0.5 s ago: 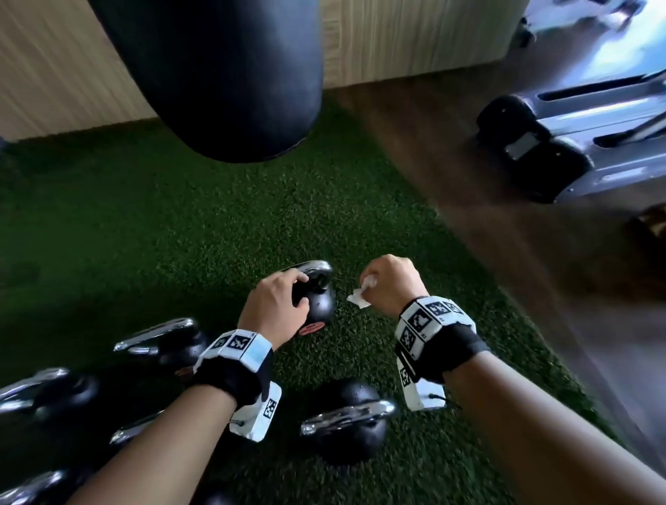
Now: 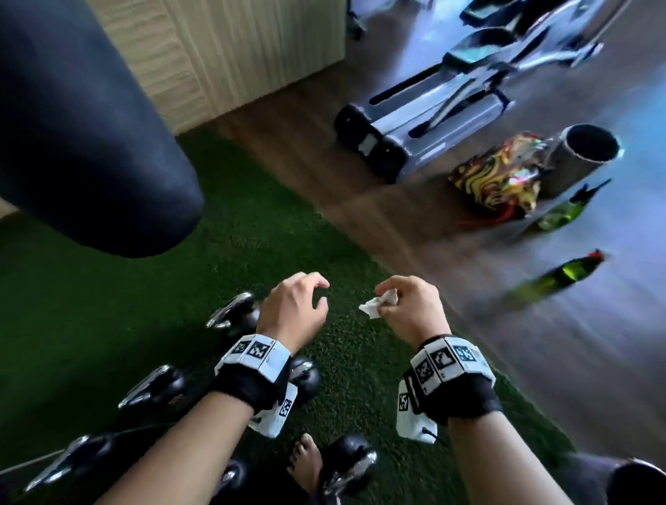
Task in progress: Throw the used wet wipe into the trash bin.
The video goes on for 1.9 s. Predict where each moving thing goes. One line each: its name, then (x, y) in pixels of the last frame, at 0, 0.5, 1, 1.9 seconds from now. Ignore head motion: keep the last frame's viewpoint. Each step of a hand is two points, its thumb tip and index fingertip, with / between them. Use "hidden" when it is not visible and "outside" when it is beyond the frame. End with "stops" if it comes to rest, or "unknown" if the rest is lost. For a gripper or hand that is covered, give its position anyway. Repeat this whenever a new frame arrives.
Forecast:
crumpled white wet wipe: (378, 304) outside outside hidden
left hand: (324, 298)/(328, 286) outside outside outside
right hand: (384, 303)/(376, 294) outside outside outside

